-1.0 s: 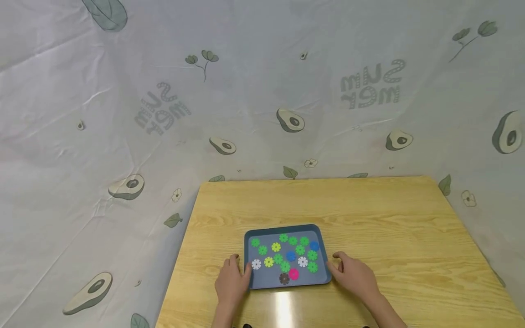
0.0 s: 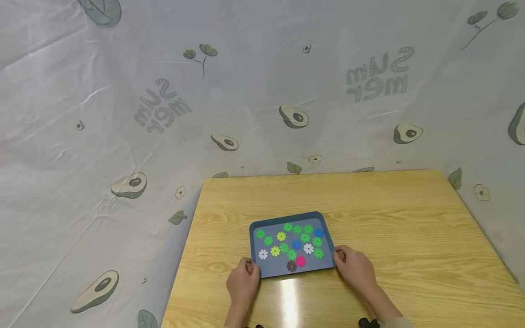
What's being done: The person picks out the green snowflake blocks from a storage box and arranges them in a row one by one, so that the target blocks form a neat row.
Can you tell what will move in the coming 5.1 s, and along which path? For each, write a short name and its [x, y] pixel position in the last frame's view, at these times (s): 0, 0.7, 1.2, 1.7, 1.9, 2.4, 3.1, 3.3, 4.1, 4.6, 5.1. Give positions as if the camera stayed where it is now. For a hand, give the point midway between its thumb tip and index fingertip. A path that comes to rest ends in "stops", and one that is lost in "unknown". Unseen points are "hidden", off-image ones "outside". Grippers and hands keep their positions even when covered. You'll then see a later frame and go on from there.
blue-gray plastic tray: [292, 245] [291, 234] stops
green snowflake block: [292, 254] [292, 254] [292, 254] [292, 254] [292, 254] [290, 251] [290, 247] [290, 244] [319, 211] [330, 208] [329, 213]
left hand: [257, 263] [258, 252] stops
right hand: [339, 252] [336, 240] [325, 229] [302, 237] [297, 239] [295, 244] [296, 242] [296, 238] [327, 207] [337, 205] [337, 209]

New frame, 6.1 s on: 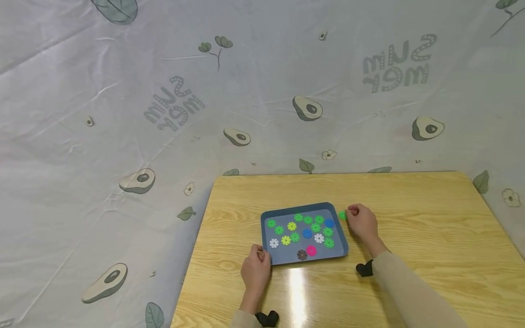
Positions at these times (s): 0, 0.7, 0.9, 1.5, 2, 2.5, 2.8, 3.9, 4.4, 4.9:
green snowflake block: [294, 237] [294, 237] [294, 237] [294, 237] [295, 235] [296, 235] [296, 234] [312, 214] [337, 202] [353, 207]
right hand: [353, 210] [328, 210] [319, 214] [301, 230] [301, 235] [300, 235] [301, 235] [319, 212] [344, 199] [360, 204]

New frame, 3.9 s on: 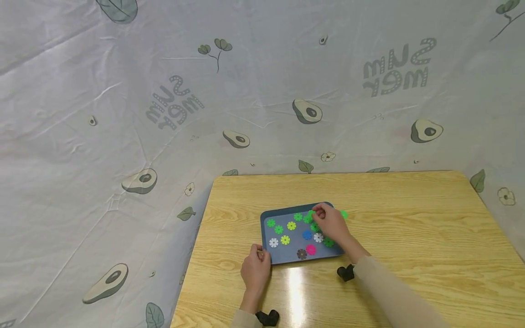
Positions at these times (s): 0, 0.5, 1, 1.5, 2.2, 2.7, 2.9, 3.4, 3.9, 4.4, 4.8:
green snowflake block: [311, 214] [336, 202] [351, 207] [351, 212] stops
right hand: [318, 213] [343, 200] [359, 205] [359, 211] [359, 209] [337, 206] [322, 208] [296, 223] [285, 230] stops

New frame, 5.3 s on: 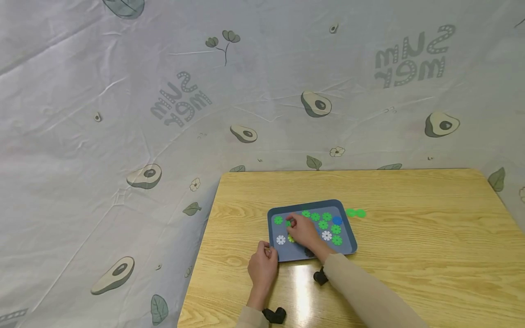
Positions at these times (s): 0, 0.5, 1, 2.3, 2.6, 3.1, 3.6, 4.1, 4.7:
green snowflake block: [288, 223] [300, 215] [326, 201] [370, 213] stops
right hand: [293, 223] [307, 212] [334, 197] [379, 210] [379, 211] [380, 211] [371, 205] [348, 202] [313, 206]

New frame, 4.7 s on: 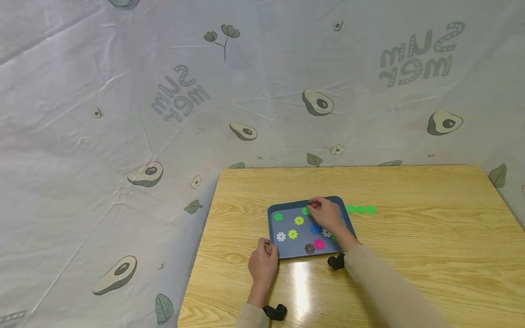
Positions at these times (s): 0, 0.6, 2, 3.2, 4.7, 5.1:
green snowflake block: [278, 217] [278, 217] [278, 216] [285, 207] [366, 200] [379, 208]
right hand: [313, 204] [289, 213] [284, 216] [292, 205] [374, 198] [388, 205]

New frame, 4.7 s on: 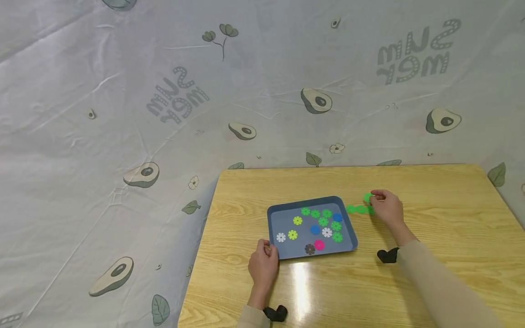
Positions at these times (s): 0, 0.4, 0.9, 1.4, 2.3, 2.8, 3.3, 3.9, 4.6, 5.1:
green snowflake block: [368, 198] [382, 205] [382, 207] stops
right hand: [376, 195] [390, 202] [391, 206] [390, 208] [374, 201] [345, 198] [327, 201] [321, 210] [320, 214] [320, 214]

